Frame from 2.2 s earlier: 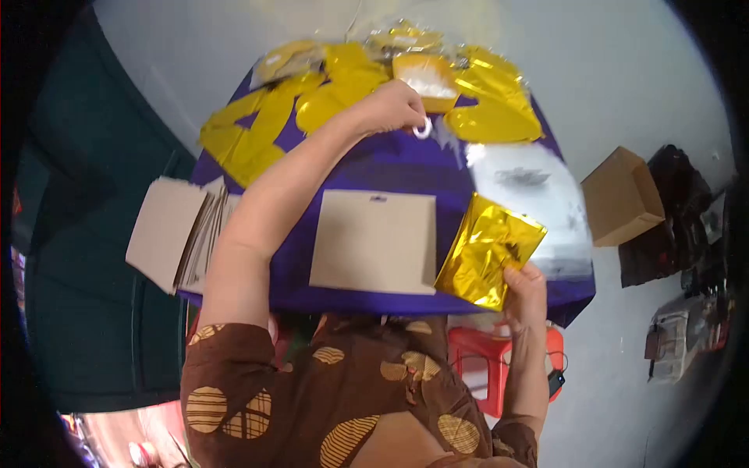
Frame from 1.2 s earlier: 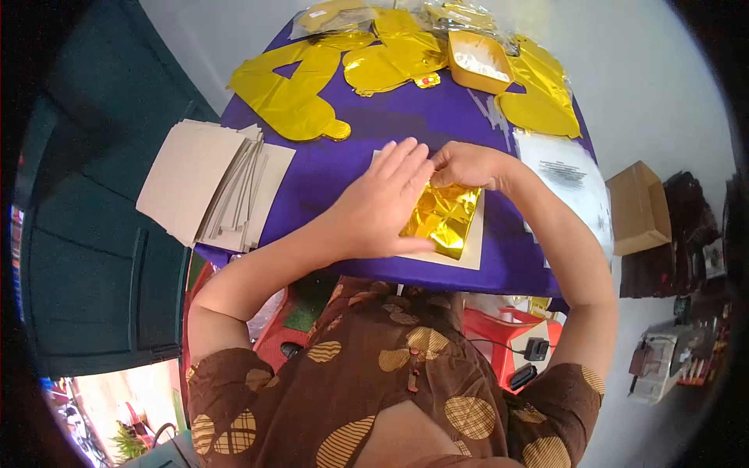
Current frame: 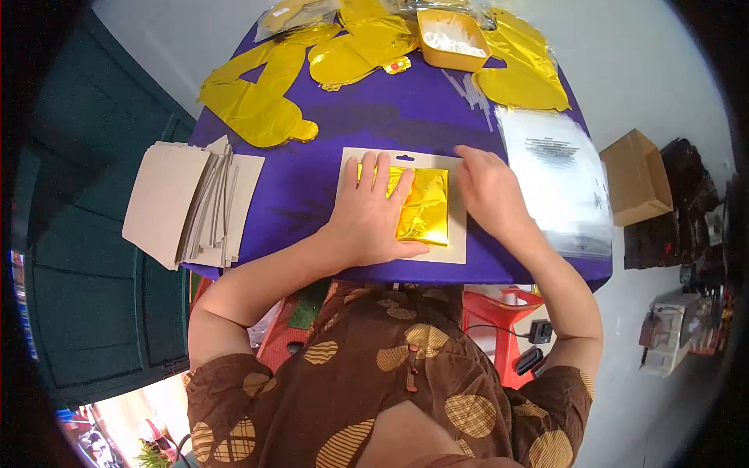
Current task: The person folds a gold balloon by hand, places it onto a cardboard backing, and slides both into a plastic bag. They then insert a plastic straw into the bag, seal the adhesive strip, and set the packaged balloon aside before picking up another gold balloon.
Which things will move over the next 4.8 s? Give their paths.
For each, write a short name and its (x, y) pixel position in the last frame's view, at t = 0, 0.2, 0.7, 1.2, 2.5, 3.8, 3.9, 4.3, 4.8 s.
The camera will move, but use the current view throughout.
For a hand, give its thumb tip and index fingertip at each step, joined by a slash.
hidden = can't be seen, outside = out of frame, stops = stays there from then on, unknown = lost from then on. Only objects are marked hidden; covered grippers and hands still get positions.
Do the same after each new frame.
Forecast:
folded gold foil balloon: (403, 205) (399, 202) (399, 202) (399, 202) (435, 256) (635, 304) (639, 303) (630, 293) (640, 296)
cardboard backing card: (401, 206) (401, 206) (401, 206) (401, 206) (425, 251) (631, 296) (634, 296) (626, 287) (636, 287)
clear plastic bag with warning text: (555, 173) (555, 173) (555, 173) (555, 173) (555, 173) (555, 173) (555, 173) (555, 174) (582, 179)
left hand: (419, 245)/(407, 171) (418, 245)/(405, 171) (405, 250)/(389, 170) (349, 164)/(349, 134) (429, 286)/(428, 212) (538, 186)/(536, 170) (552, 183)/(556, 163) (555, 184)/(560, 165) (574, 197)/(598, 176)
right hand: (458, 176)/(458, 151) (403, 227)/(408, 167) (400, 241)/(400, 177) (400, 242)/(403, 181) (441, 325)/(420, 306) (627, 333)/(627, 311) (631, 332)/(632, 311) (624, 320)/(626, 302) (629, 327)/(633, 304)

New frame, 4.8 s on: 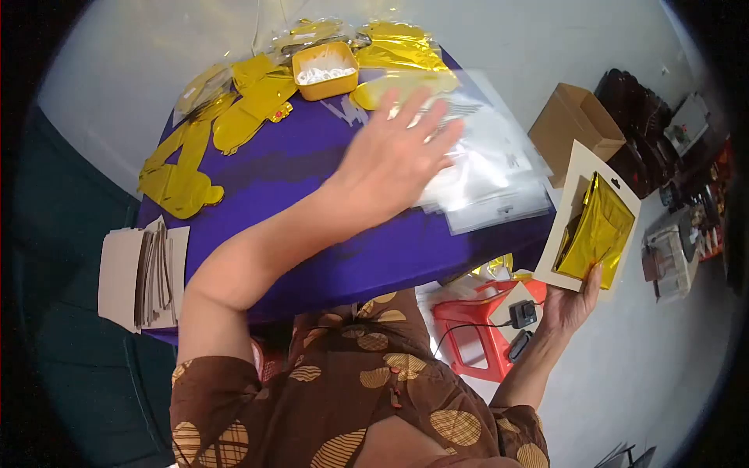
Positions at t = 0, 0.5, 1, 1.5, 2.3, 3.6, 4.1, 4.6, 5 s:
folded gold foil balloon: (596, 230) (498, 238) (409, 287) (409, 291) (452, 277) (465, 275) (435, 282) (405, 305) (396, 315)
cardboard backing card: (589, 225) (490, 235) (404, 285) (404, 288) (444, 274) (458, 271) (430, 277) (405, 301) (393, 311)
clear plastic bag with warning text: (462, 140) (274, 234) (276, 241) (277, 242) (292, 191) (312, 222) (320, 231) (326, 234) (326, 241)
clear plastic bag with warning text: hidden hidden hidden hidden (292, 184) (285, 168) stops
left hand: (441, 159)/(455, 124) (266, 274)/(259, 249) (291, 273)/(271, 265) (281, 264)/(272, 263) (271, 202)/(265, 199) (316, 257)/(308, 254) (328, 262)/(316, 262) (339, 265)/(328, 267) (341, 275)/(333, 274)
right hand: (597, 270)/(593, 244) (522, 265)/(505, 243) (437, 302)/(440, 264) (437, 303)/(440, 267) (479, 294)/(479, 259) (492, 291)/(493, 259) (464, 299)/(473, 262) (436, 312)/(438, 281) (423, 320)/(422, 291)

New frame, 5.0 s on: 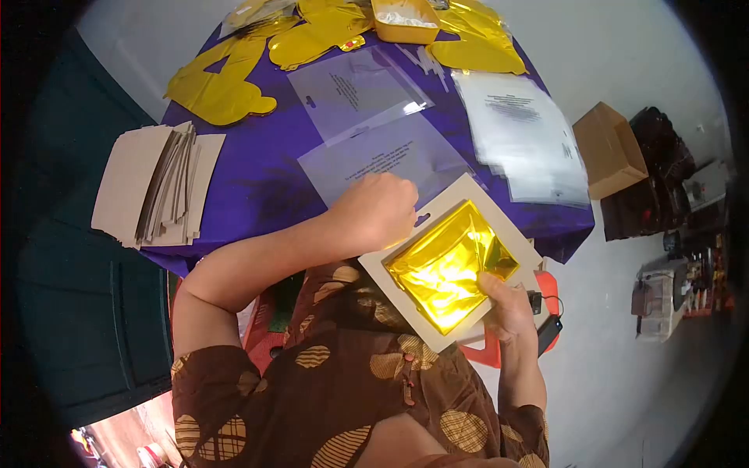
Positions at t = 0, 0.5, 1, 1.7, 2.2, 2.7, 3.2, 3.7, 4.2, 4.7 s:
folded gold foil balloon: (452, 267) (445, 264) (430, 268) (425, 274) (407, 272) (402, 267) (392, 267) (412, 242) (376, 270) (379, 310)
cardboard backing card: (451, 262) (442, 261) (427, 264) (423, 268) (404, 266) (400, 260) (392, 257) (410, 235) (374, 262) (379, 301)
clear plastic bag with warning text: (385, 178) (377, 182) (360, 187) (350, 196) (339, 194) (344, 189) (344, 187) (388, 141) (368, 162) (380, 207)
left hand: (407, 212)/(394, 211) (378, 233)/(376, 220) (368, 251)/(366, 236) (347, 269)/(343, 265) (362, 247)/(359, 237) (391, 244)/(393, 233) (410, 235)/(409, 226) (297, 187)/(279, 159) (319, 237)/(330, 223) (332, 281)/(342, 264)
right hand: (482, 275)/(478, 248) (473, 275)/(473, 246) (456, 279)/(458, 251) (449, 285)/(451, 256) (430, 283)/(432, 254) (425, 280)/(428, 249) (416, 279)/(417, 252) (432, 264)/(435, 240) (413, 319)/(392, 294) (435, 256)/(415, 245)

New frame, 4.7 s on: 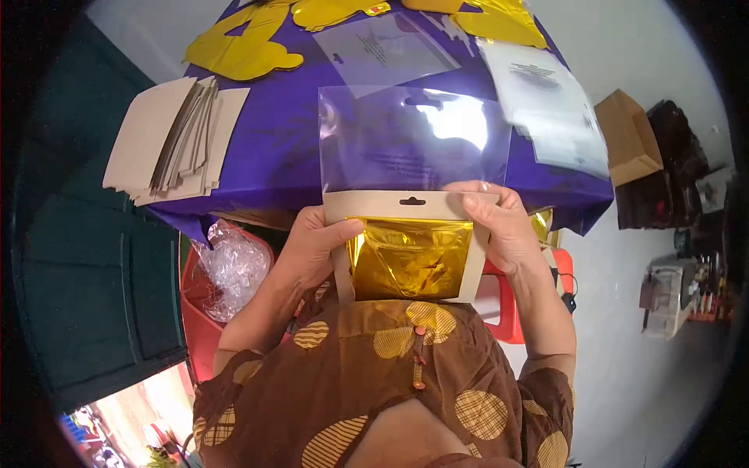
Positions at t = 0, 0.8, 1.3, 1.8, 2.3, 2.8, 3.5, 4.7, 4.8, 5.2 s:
folded gold foil balloon: (410, 257) (417, 257) (414, 257) (413, 135) (409, 160) (404, 158) (408, 169) (412, 176) stops
cardboard backing card: (410, 248) (420, 242) (416, 243) (406, 129) (400, 155) (398, 150) (402, 159) (407, 166) stops
clear plastic bag with warning text: (413, 150) (420, 223) (415, 237) (408, 133) (400, 157) (399, 151) (403, 160) (408, 168) stops
left hand: (360, 227)/(370, 211) (368, 276)/(376, 272) (368, 257)/(373, 256) (345, 141)/(363, 140) (335, 157)/(320, 166) (413, 206)/(416, 160) (415, 216)/(423, 168) (431, 220)/(429, 161) (430, 219)/(428, 161) (436, 222)/(436, 164)
right hand: (471, 198)/(448, 190) (457, 252)/(449, 239) (447, 272)/(440, 260) (525, 172)/(446, 186) (447, 202)/(417, 209) (423, 209)/(401, 227) (423, 224)/(405, 249) (430, 233)/(405, 248) (430, 233)/(405, 247) (434, 227)/(411, 242)

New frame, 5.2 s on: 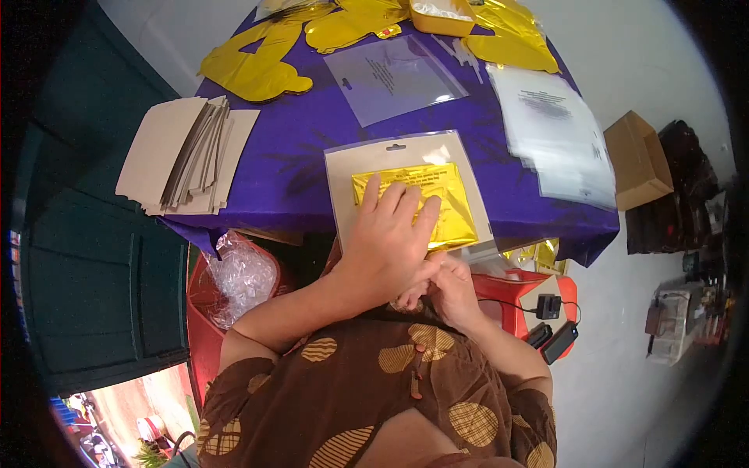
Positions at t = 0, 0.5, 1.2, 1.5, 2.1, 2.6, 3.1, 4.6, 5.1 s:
folded gold foil balloon: (414, 211) (415, 217) (418, 204) (423, 204) (423, 205) (424, 208) (432, 198) (429, 197) (448, 203)
cardboard backing card: (408, 201) (410, 206) (404, 191) (413, 191) (413, 191) (415, 194) (426, 188) (425, 189) (430, 193)
clear plastic bag with warning text: (410, 204) (411, 211) (405, 195) (414, 195) (414, 195) (416, 198) (427, 191) (426, 194) (435, 200)
left hand: (433, 256)/(434, 201) (387, 126)/(386, 125) (395, 116)/(383, 123) (405, 123)/(391, 127) (403, 126)/(395, 131) (403, 124)/(394, 135) (437, 225)/(447, 177) (334, 159)/(351, 139) (365, 226)/(385, 200)
right hand: (432, 261)/(408, 273) (431, 261)/(409, 285) (443, 249)/(425, 275) (446, 248)/(427, 274) (444, 249)/(424, 273) (445, 252)/(426, 275) (444, 244)/(420, 258) (459, 234)/(426, 246) (484, 237)/(465, 251)

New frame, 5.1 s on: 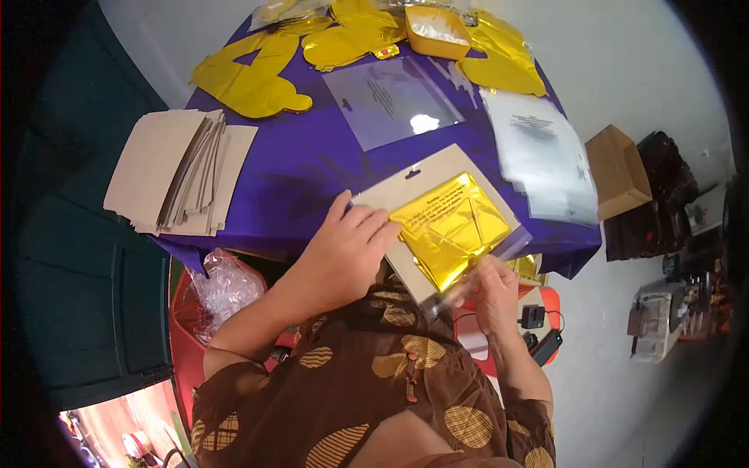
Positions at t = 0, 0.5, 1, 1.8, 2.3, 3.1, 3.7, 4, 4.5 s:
folded gold foil balloon: (451, 229) (450, 231) (449, 230) (443, 230) (466, 211) (389, 137) stops
cardboard backing card: (435, 220) (438, 223) (439, 222) (434, 221) (455, 207) (373, 136) stops
clear plastic bag with warning text: (440, 227) (441, 231) (442, 229) (438, 227) (459, 215) (381, 137) stops
clear plastic bag with warning text: (391, 101) (392, 97) (462, 66) (541, 144) stops
thin plastic straw: hidden hidden hidden hidden hidden hidden (459, 88) (460, 91) (461, 112)
left hand: (373, 252)/(393, 227) (386, 134)/(380, 114) (412, 83)/(416, 70) (513, 96)/(540, 109) (439, 94)/(423, 90) (339, 112)/(321, 119) (407, 148)/(420, 116) (407, 176)/(416, 122) (401, 190)/(421, 118)
right hand: (482, 259)/(464, 272) (479, 260)/(467, 274) (471, 265)/(458, 276) (457, 273)/(438, 282) (492, 244)/(463, 253) (479, 107)/(480, 112) (468, 95)/(471, 95) (469, 99)/(470, 98) (475, 130)/(472, 135)

